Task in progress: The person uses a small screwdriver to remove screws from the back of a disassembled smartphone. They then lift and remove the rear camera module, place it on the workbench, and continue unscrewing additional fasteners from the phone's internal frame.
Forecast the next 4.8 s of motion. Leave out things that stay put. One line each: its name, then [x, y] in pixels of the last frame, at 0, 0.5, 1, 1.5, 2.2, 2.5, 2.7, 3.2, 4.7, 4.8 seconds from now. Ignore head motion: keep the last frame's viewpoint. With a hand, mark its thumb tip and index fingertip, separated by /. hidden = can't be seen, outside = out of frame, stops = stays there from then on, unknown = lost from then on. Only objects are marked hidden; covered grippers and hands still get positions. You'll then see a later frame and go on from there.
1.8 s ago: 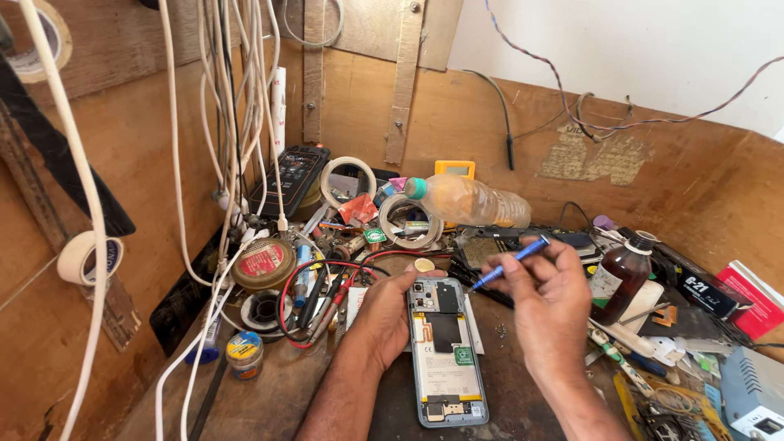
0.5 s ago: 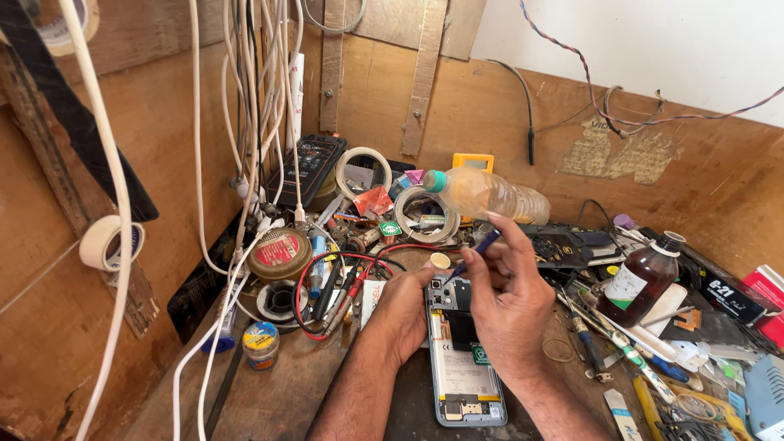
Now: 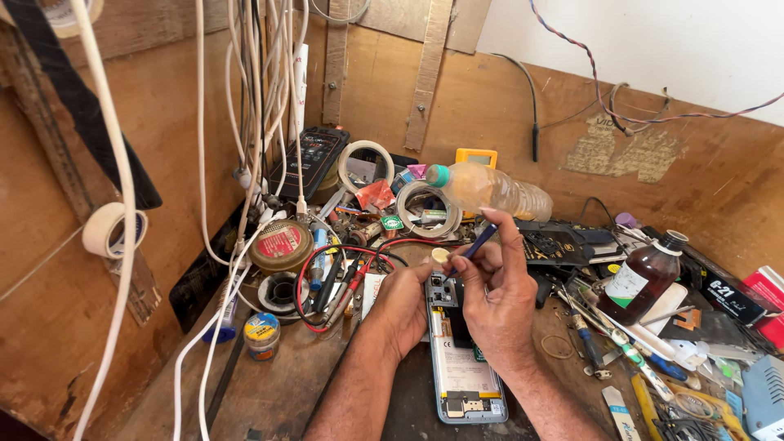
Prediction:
small blue screwdriver: [472, 250] [474, 248] [470, 245] [472, 243] [472, 241] [473, 240] [474, 242] [477, 269] [447, 272] [455, 271]
right hand: [459, 260]/[486, 211] [466, 257]/[492, 205] [458, 244]/[482, 200] [475, 237]/[484, 196] [468, 241]/[485, 190] [460, 249]/[489, 192] [467, 246]/[490, 193] [458, 274]/[462, 263] [449, 285]/[459, 273] [450, 282]/[456, 275]

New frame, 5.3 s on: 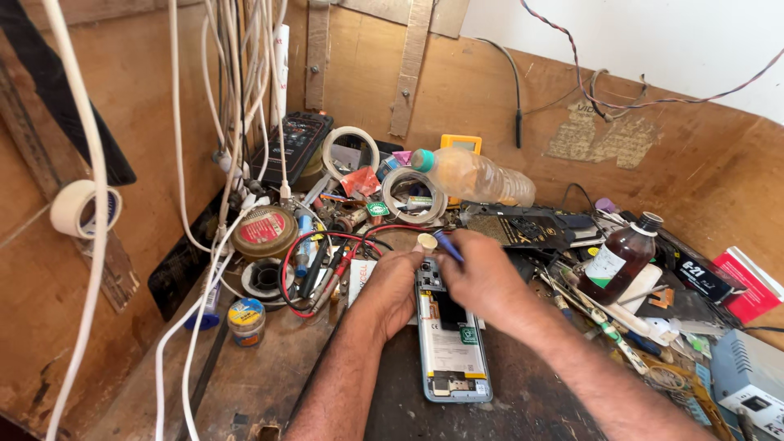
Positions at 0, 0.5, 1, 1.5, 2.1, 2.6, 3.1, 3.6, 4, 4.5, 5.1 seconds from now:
small blue screwdriver: [453, 251] [511, 284] [510, 257] [466, 236] [451, 239] [445, 239] [444, 239] [446, 231] stops
right hand: [439, 258]/[442, 253] [503, 297]/[509, 290] [506, 270]/[503, 271] [469, 230]/[482, 205] [448, 240]/[466, 205] [436, 238]/[459, 200] [432, 250]/[458, 200] [440, 237]/[458, 189] [437, 228]/[451, 187] [432, 225]/[444, 185] [436, 228]/[451, 180]

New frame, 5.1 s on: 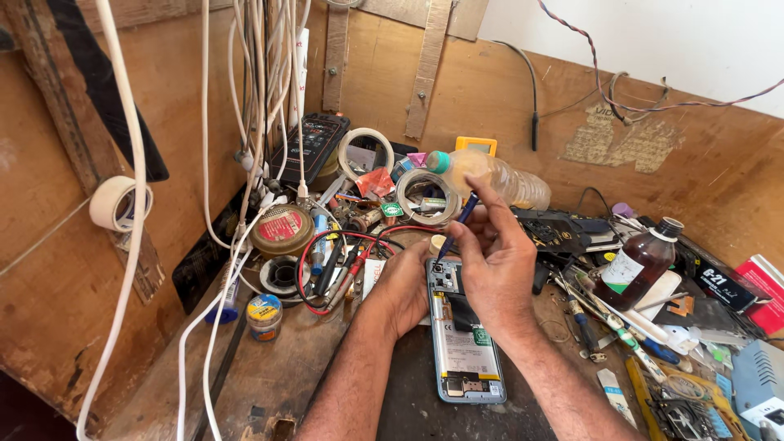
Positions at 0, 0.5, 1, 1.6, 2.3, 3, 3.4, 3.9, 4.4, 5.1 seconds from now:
small blue screwdriver: [457, 227] [474, 219] [453, 254] [439, 256] [530, 306] [525, 254] [503, 232] [491, 233] [481, 235] [484, 223]
left hand: [430, 238]/[454, 241] [435, 237]/[461, 235] [428, 239]/[448, 243] [435, 244]/[450, 247] [437, 256]/[458, 265] [434, 258]/[455, 264] stops
right hand: [451, 227]/[468, 177] [471, 228]/[497, 172] [437, 268]/[444, 258] [436, 268]/[444, 258] [520, 319]/[530, 315] [520, 257]/[514, 247] [503, 227]/[532, 191] [491, 226]/[518, 190] [478, 231]/[506, 188] [479, 222]/[504, 171]

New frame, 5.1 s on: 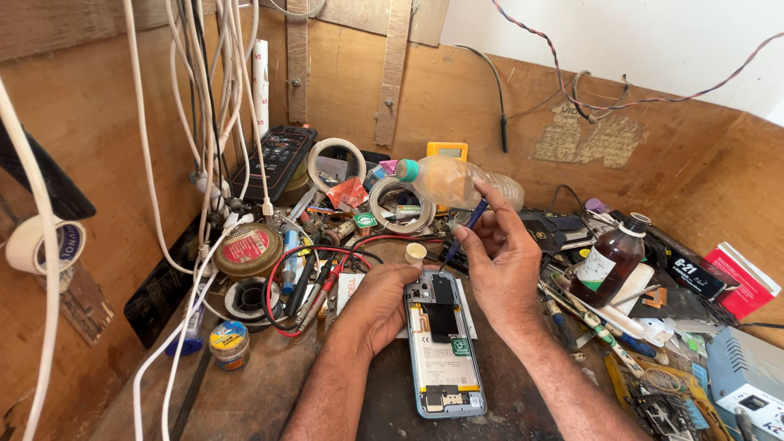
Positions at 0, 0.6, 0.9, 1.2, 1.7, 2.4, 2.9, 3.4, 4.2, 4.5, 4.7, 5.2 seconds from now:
light blue smartphone with back cover off: [443, 344] [446, 344] [445, 343] [446, 342] [447, 342] [447, 341] [445, 340] [443, 331] [443, 313] [442, 313] [444, 312] [442, 278]
small blue screwdriver: [463, 233] [462, 259] [453, 263] [450, 267] [438, 271] [467, 271] [512, 315] [512, 311] [489, 318] stops
left hand: [417, 266]/[437, 270] [421, 267]/[442, 269] [421, 265]/[441, 270] [416, 259]/[437, 267] [415, 259]/[438, 266] [413, 261]/[441, 268] [409, 256]/[440, 262] [403, 246]/[433, 251] [389, 237]/[423, 237] [387, 236]/[419, 236] [382, 236]/[419, 236] [398, 234]/[427, 237]
right hand: [459, 233]/[478, 185] [448, 260]/[455, 253] [443, 272]/[453, 267] [446, 271]/[452, 263] [445, 274]/[453, 266] [468, 271]/[480, 271] [503, 310]/[514, 306] [520, 321]/[526, 302] [477, 329]/[473, 307] [479, 326]/[470, 305] [485, 324]/[471, 304] [476, 301]/[458, 285]

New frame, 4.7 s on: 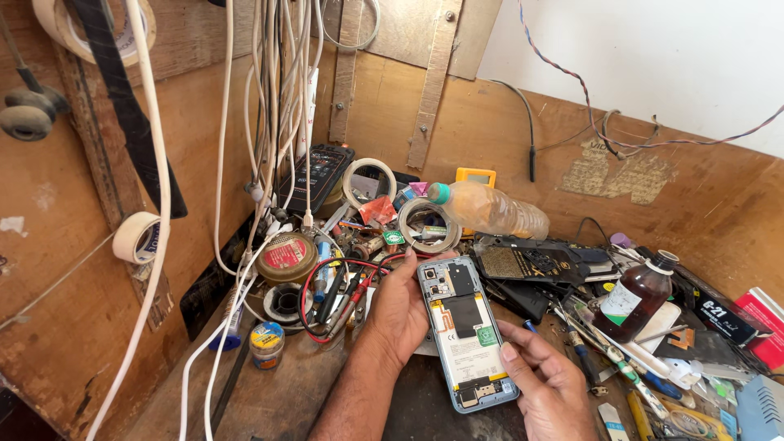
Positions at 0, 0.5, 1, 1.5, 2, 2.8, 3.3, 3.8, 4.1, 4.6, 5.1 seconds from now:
light blue smartphone with back cover off: [466, 332] [466, 297] [453, 299] [449, 300] [449, 301] [448, 300] [448, 300] [451, 300] [481, 297] [488, 306] [492, 309]
left hand: [408, 251]/[445, 253] [425, 249]/[453, 255] [429, 248]/[440, 259] [433, 252]/[433, 253] [431, 250]/[429, 244] [433, 251]/[422, 237] [434, 253]/[422, 236] [424, 251]/[417, 246] [400, 238]/[434, 237] [399, 235]/[443, 242] [405, 236]/[448, 246]
right hand: [507, 349]/[493, 327] [500, 323]/[481, 306] [470, 324]/[455, 307] [504, 354]/[496, 331] [495, 357]/[489, 329] [486, 359]/[485, 345] [490, 359]/[485, 347] [478, 346]/[476, 334] [538, 330]/[523, 326] [544, 339]/[521, 336] [544, 332]/[525, 331]

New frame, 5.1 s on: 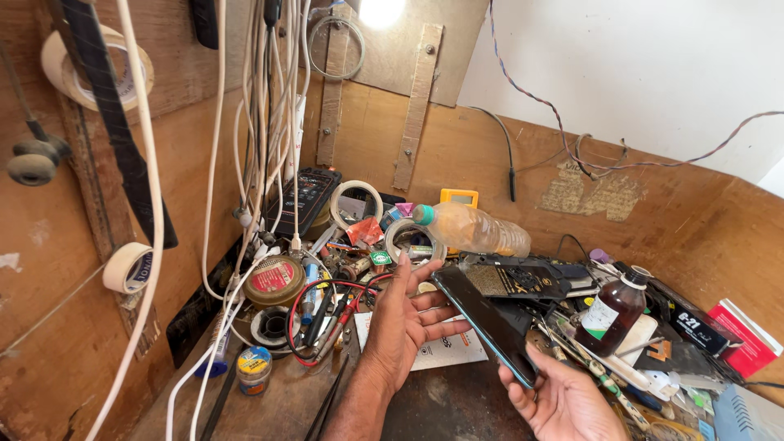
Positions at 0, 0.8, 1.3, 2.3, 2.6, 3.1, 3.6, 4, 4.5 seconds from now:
light blue smartphone with back cover off: [485, 326] [473, 321] [417, 334] [396, 330] stops
small blue screwdriver: [535, 364] [535, 364] [535, 364] [535, 364] [535, 364] [535, 364] [567, 379] [568, 358] [536, 340]
left hand: [398, 255]/[440, 264] [453, 309]/[462, 310] [415, 323]/[409, 311] [643, 398]/[651, 381] [565, 332]/[571, 317] [535, 375]/[567, 360] [553, 372]/[563, 364] [538, 357]/[569, 343] [548, 341]/[544, 331]
right hand: [535, 347]/[517, 347] [500, 256]/[496, 280] [751, 361]/[713, 364] outside outside/[697, 435] outside/[725, 429] outside/[732, 433] outside/[732, 440] outside/[726, 434]

